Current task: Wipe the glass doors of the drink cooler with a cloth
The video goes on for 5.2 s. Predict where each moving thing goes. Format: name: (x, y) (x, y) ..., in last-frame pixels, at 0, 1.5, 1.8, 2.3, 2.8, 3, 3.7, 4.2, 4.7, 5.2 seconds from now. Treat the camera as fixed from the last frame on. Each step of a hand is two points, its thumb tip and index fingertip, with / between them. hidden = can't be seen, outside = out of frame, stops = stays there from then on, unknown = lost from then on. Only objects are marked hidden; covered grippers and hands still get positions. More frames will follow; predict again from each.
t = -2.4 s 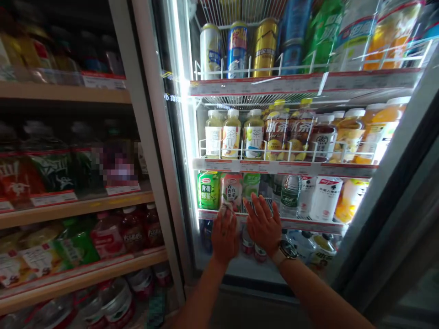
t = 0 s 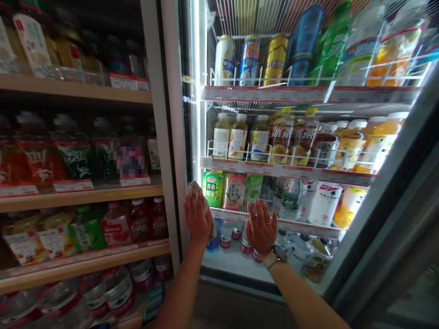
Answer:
small pale cloth: (195, 190) (223, 205) (206, 196) (237, 219) (230, 216) (229, 212) (226, 208) (237, 215) (194, 197) (199, 191)
left hand: (207, 208)/(201, 194) (230, 222)/(230, 209) (212, 213)/(210, 200) (233, 233)/(242, 224) (231, 231)/(235, 219) (226, 228)/(233, 217) (225, 226)/(231, 214) (239, 234)/(247, 223) (204, 213)/(196, 201) (207, 209)/(204, 196)
right hand: (248, 220)/(249, 205) (244, 227)/(247, 213) (243, 226)/(247, 213) (244, 227)/(247, 213) (244, 227)/(248, 214) (244, 227)/(247, 214) (245, 227)/(247, 214) (246, 228)/(246, 214) (241, 235)/(242, 222) (248, 237)/(243, 222)

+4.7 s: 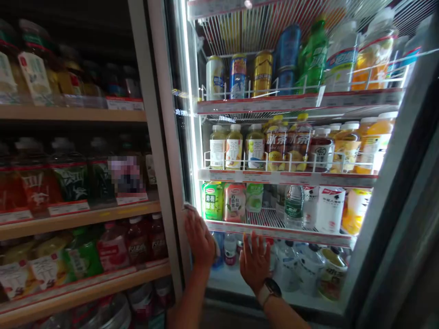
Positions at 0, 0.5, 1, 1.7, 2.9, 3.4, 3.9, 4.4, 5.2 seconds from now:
small pale cloth: (193, 212) (198, 206) (238, 210) (227, 207) (239, 222) (214, 214) (192, 208) (212, 206) (196, 206)
left hand: (205, 229)/(195, 216) (207, 225)/(203, 211) (238, 231)/(243, 217) (228, 228)/(230, 214) (240, 242)/(247, 230) (227, 232)/(221, 219) (205, 222)/(194, 209) (217, 226)/(217, 211) (207, 223)/(203, 209)
right hand: (245, 250)/(245, 236) (253, 252)/(245, 236) (250, 230)/(248, 215) (250, 229)/(253, 214) stops

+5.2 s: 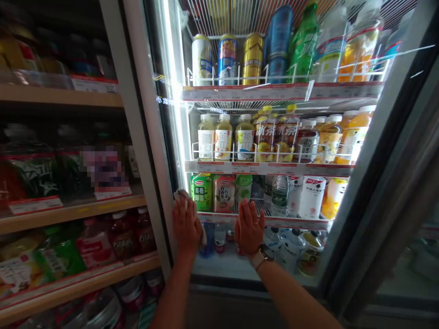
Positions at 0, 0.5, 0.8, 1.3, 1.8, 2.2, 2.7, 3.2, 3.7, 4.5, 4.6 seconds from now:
small pale cloth: (183, 198) (224, 212) (179, 200) (226, 210) (194, 204) (206, 204) (206, 210) (185, 202) (207, 203) (194, 199) (182, 201)
left hand: (195, 215)/(190, 202) (231, 231)/(237, 219) (194, 218)/(188, 204) (229, 229)/(235, 218) (209, 219)/(202, 206) (210, 224)/(214, 210) (217, 228)/(216, 215) (196, 212)/(181, 202) (212, 223)/(213, 211) (202, 218)/(196, 204) (195, 215)/(183, 202)

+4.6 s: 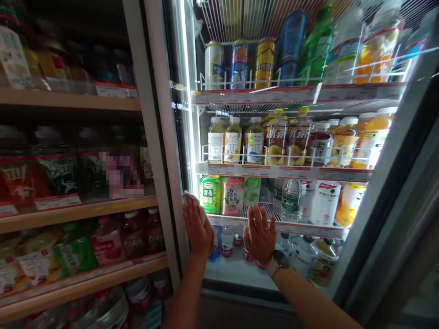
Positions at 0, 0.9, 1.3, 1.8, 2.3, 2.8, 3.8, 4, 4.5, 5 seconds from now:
small pale cloth: (193, 202) (209, 206) (218, 202) (228, 207) (186, 195) (209, 194) (193, 204) (222, 211) (201, 205) (239, 208)
left hand: (205, 216)/(194, 203) (218, 225)/(212, 210) (218, 223)/(221, 209) (237, 227)/(234, 213) (200, 212)/(190, 199) (213, 215)/(213, 200) (204, 222)/(198, 209) (232, 230)/(230, 217) (208, 224)/(207, 209) (246, 231)/(247, 214)

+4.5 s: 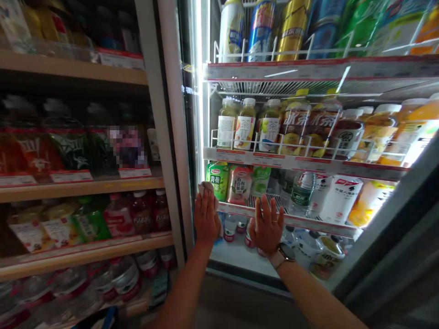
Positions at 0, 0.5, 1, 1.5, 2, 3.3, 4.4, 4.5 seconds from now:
small pale cloth: (206, 190) (246, 197) (210, 187) (215, 185) (242, 192) (192, 184) (211, 187) (234, 192)
left hand: (213, 209)/(213, 195) (251, 219)/(254, 203) (222, 204)/(217, 190) (218, 204)/(219, 190) (251, 216)/(249, 199) (202, 202)/(198, 190) (224, 207)/(220, 194) (241, 213)/(241, 200)

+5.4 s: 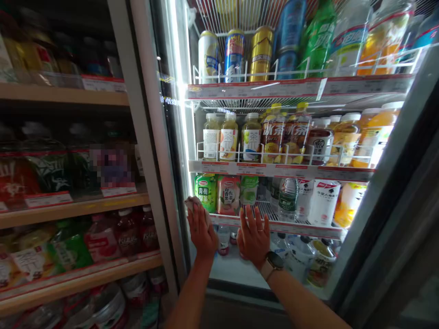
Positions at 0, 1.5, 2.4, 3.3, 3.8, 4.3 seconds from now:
small pale cloth: (193, 204) (199, 205) (196, 202) (200, 204) (235, 209) (172, 203)
left hand: (209, 223)/(202, 210) (203, 223)/(205, 211) (201, 221)/(201, 208) (203, 223)/(204, 211) (236, 227)/(237, 215) (187, 219)/(179, 207)

